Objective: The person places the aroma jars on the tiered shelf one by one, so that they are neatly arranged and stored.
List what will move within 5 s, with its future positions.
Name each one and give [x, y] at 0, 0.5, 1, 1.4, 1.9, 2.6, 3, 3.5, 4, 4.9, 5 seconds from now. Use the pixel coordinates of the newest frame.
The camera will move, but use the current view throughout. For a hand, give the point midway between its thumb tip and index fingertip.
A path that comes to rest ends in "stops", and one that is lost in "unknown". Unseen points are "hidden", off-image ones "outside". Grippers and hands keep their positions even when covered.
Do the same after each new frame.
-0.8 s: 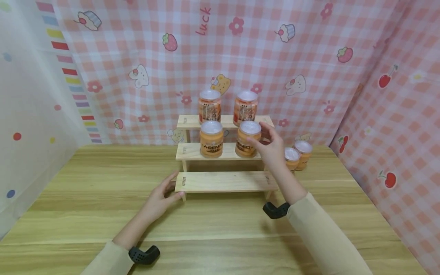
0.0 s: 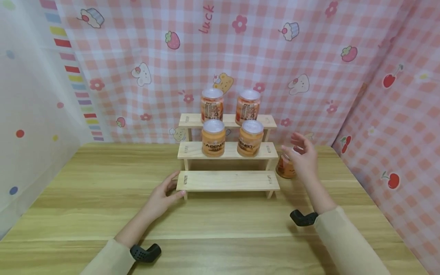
orange aroma jar with silver lid: [287, 164] [287, 164] [289, 163] [289, 163] [289, 163] [290, 166] [292, 165] [294, 164] [283, 164] [240, 167] [235, 168]
right hand: [282, 138] [290, 148] [289, 152] [289, 152] [288, 152] [289, 154] [291, 154] [295, 152] [283, 153] [239, 156] [235, 157]

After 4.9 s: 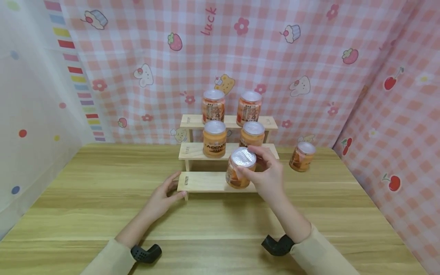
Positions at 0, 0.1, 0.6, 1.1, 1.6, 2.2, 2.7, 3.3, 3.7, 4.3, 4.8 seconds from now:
orange aroma jar with silver lid: [241, 168] [236, 169] [223, 169] [217, 170] stops
right hand: [240, 157] [236, 158] [222, 159] [216, 160] [213, 159] [222, 160] [254, 160] [291, 153] [304, 149] stops

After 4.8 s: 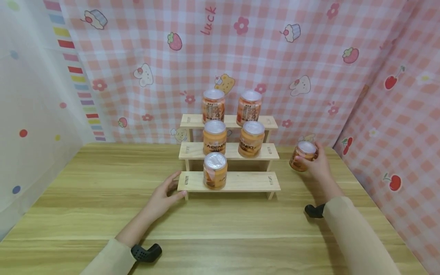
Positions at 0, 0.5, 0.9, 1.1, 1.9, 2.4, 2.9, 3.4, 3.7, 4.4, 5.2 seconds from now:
orange aroma jar with silver lid: [302, 156] [302, 156] [302, 158] [301, 158] [299, 159] [295, 161] [281, 165] [267, 167] [260, 169] [252, 171] [252, 171]
right hand: [301, 147] [299, 148] [299, 149] [299, 150] [296, 152] [292, 153] [278, 157] [263, 160] [256, 161] [249, 164] [249, 164]

